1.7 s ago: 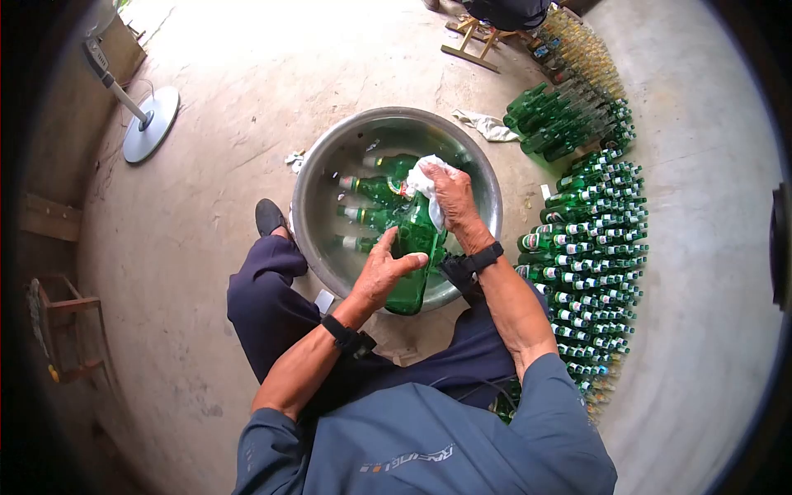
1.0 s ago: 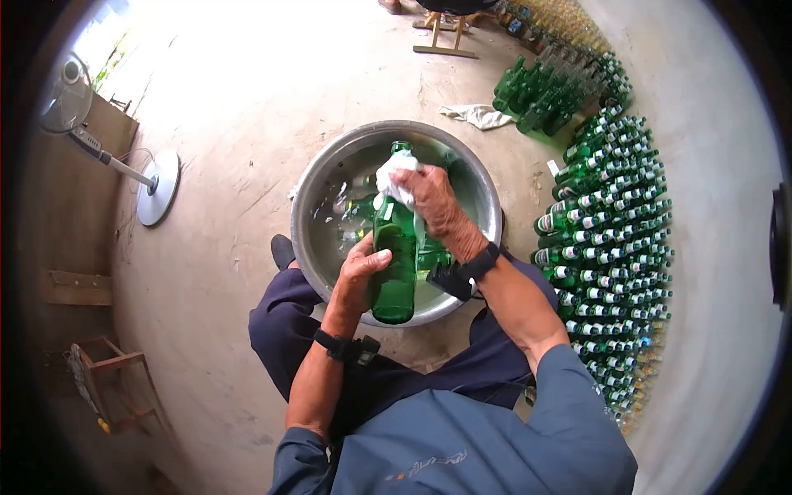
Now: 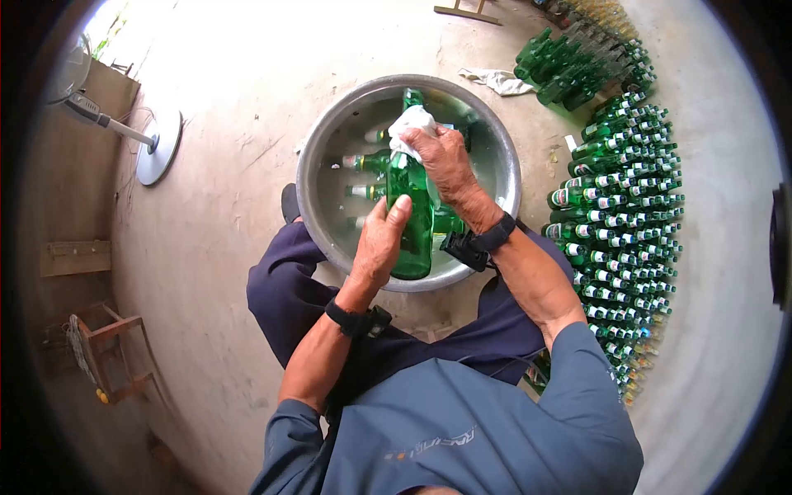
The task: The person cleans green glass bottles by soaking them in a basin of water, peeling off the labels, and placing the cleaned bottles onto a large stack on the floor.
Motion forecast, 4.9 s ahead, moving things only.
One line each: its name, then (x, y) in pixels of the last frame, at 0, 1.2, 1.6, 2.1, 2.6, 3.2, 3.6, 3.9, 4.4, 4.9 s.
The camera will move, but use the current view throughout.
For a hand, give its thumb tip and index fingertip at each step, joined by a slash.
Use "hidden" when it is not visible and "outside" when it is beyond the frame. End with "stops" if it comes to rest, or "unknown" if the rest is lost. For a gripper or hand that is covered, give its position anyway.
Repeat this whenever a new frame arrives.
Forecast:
unlabeled green glass bottle: (410, 198) (386, 180) (371, 180) (379, 190) (407, 192) (407, 231) (406, 232) (409, 226) (394, 226) (388, 230)
white washing cloth: (412, 131) (402, 194) (394, 205) (380, 246) (373, 239) (388, 193) (389, 193) (389, 181) (389, 176) (397, 180)
left hand: (407, 201)/(414, 201) (363, 149)/(389, 137) (360, 157)/(359, 157) (366, 165)/(383, 171) (412, 204)/(417, 196) (391, 185)/(407, 181) (378, 179)/(400, 175) (380, 169)/(405, 166) (365, 172)/(397, 180) (359, 174)/(396, 183)
right hand: (404, 132)/(398, 135) (399, 230)/(393, 201) (399, 226)/(418, 177) (415, 248)/(420, 205) (412, 257)/(425, 219) (424, 201)/(446, 202) (438, 195)/(435, 189) (437, 179)/(432, 183) (425, 181)/(423, 182) (434, 174)/(430, 182)

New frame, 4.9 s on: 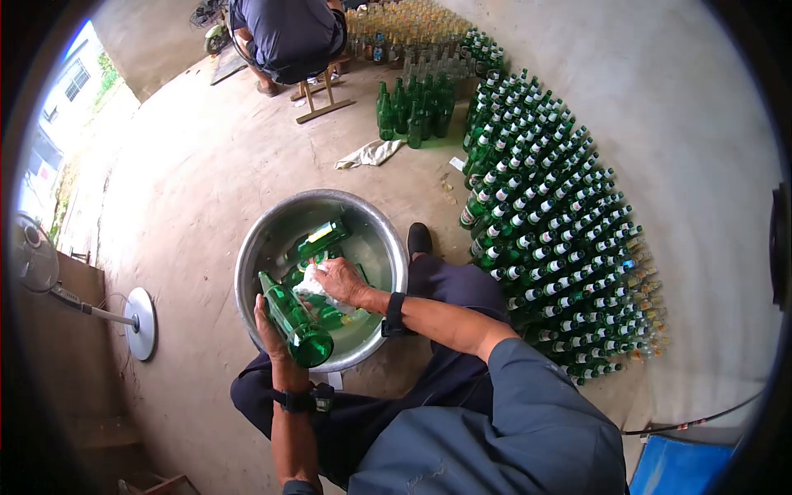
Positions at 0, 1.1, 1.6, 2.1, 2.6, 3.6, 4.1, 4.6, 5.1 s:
unlabeled green glass bottle: (295, 324) (317, 317) (327, 236) (361, 197) (407, 184) (444, 212) (429, 218) (419, 223) (440, 196)
white washing cloth: (312, 285) (332, 294) stops
left hand: (256, 296)/(284, 290) (286, 306)/(319, 301) (297, 309)/(320, 301) (381, 356)/(383, 353) (438, 418)/(440, 399) (425, 415)/(410, 405) (443, 416)/(444, 390) (413, 398)/(409, 394) (445, 416)/(441, 405)
right hand: (311, 270)/(317, 276) (291, 241)/(301, 255) (332, 160)/(351, 176) (368, 144)/(384, 156) (417, 126)/(446, 148) (452, 174)/(460, 184) (434, 191)/(440, 192) (421, 198)/(429, 210) (440, 158)/(455, 164)

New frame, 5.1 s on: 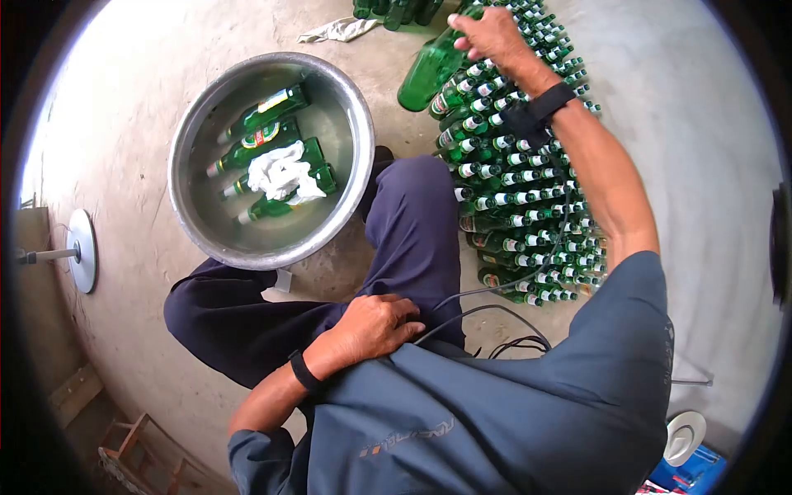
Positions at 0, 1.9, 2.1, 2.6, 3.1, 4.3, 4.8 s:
unlabeled green glass bottle: (436, 64) (402, 7) (404, 14) (404, 31) (390, 49) (381, 17) (357, 3)
left hand: (418, 328)/(412, 314) (452, 300)/(464, 238) (452, 306)/(468, 253) (397, 252)/(403, 213) (274, 185)/(284, 180) (252, 143)/(261, 149) (252, 139)/(260, 146)
right hand: (448, 22)/(461, 35) outside outside outside/(424, 4) (399, 23)/(405, 32) outside/(394, 5) outside

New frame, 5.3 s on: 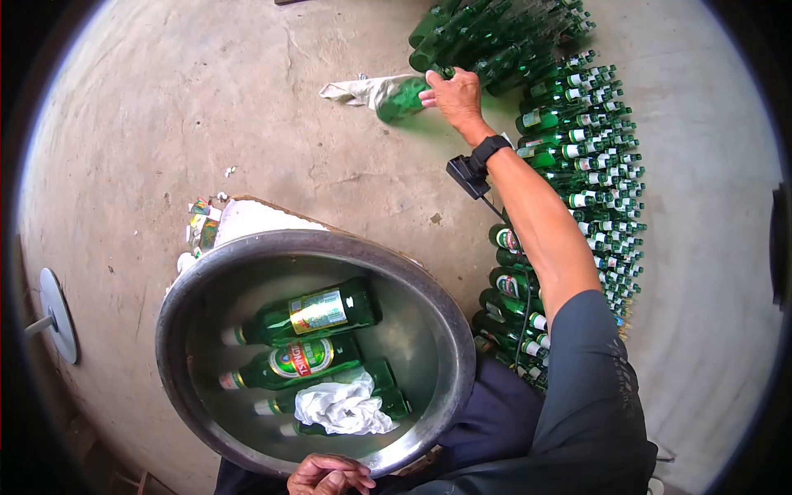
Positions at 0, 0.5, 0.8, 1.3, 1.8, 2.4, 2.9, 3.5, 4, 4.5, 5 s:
unlabeled green glass bottle: (410, 97) (429, 77) (444, 82) (441, 76) (441, 76) (446, 73) (450, 74) (449, 72) (460, 70) stops
off-white crumpled rag: (371, 93) (388, 101) stops
left hand: (336, 472)/(347, 467) (333, 467)/(344, 462) (332, 467)/(343, 462) (334, 461)/(344, 458) (329, 452)/(337, 450) (319, 447)/(329, 443) (317, 447)/(327, 442) (315, 450)/(325, 444) (336, 478)/(346, 472) outside outside
right hand: (426, 72)/(429, 77) (451, 57)/(453, 66) (474, 57)/(477, 68) (466, 55)/(469, 64) (461, 49)/(469, 56) (468, 42)/(473, 50) (472, 39)/(480, 48) (469, 44)/(473, 56) (456, 118)/(456, 113) (468, 252)/(463, 255) (483, 340)/(480, 337)

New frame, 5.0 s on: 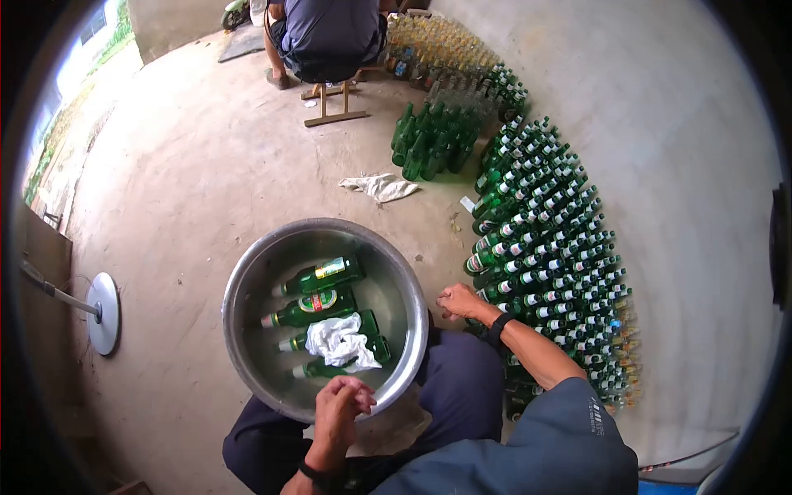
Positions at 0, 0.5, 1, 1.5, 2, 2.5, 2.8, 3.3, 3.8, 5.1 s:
left hand: (353, 382)/(359, 385) (361, 382)/(363, 386) (355, 380)/(355, 383) (350, 377)/(350, 377) (339, 374)/(337, 375) (343, 376)/(342, 375) (341, 376)/(338, 376) (331, 374)/(324, 370) (330, 378)/(318, 358) (340, 386)/(320, 369)
right hand: (439, 300)/(441, 305) (469, 333)/(470, 331) (532, 324)/(529, 323) (513, 344)/(517, 350) (504, 343)/(508, 337) (498, 355)/(508, 353) (495, 356)/(504, 355) stops

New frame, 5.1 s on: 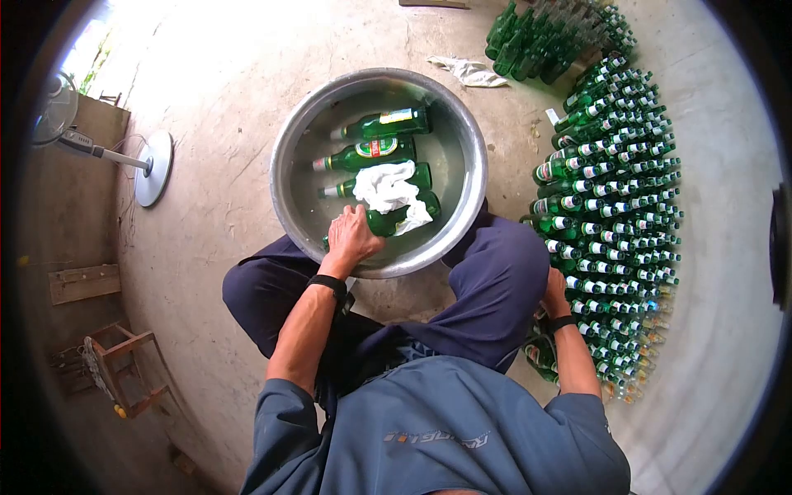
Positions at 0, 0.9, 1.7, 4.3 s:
labeled green glass bottle: (389, 220) (401, 230) (402, 226) (401, 173)
left hand: (374, 238)/(359, 215) (392, 234)/(365, 239) (400, 236)/(395, 263) (415, 184)/(425, 152)
right hand: (534, 272)/(541, 274) (546, 265)/(554, 271) (546, 260)/(552, 264) unknown

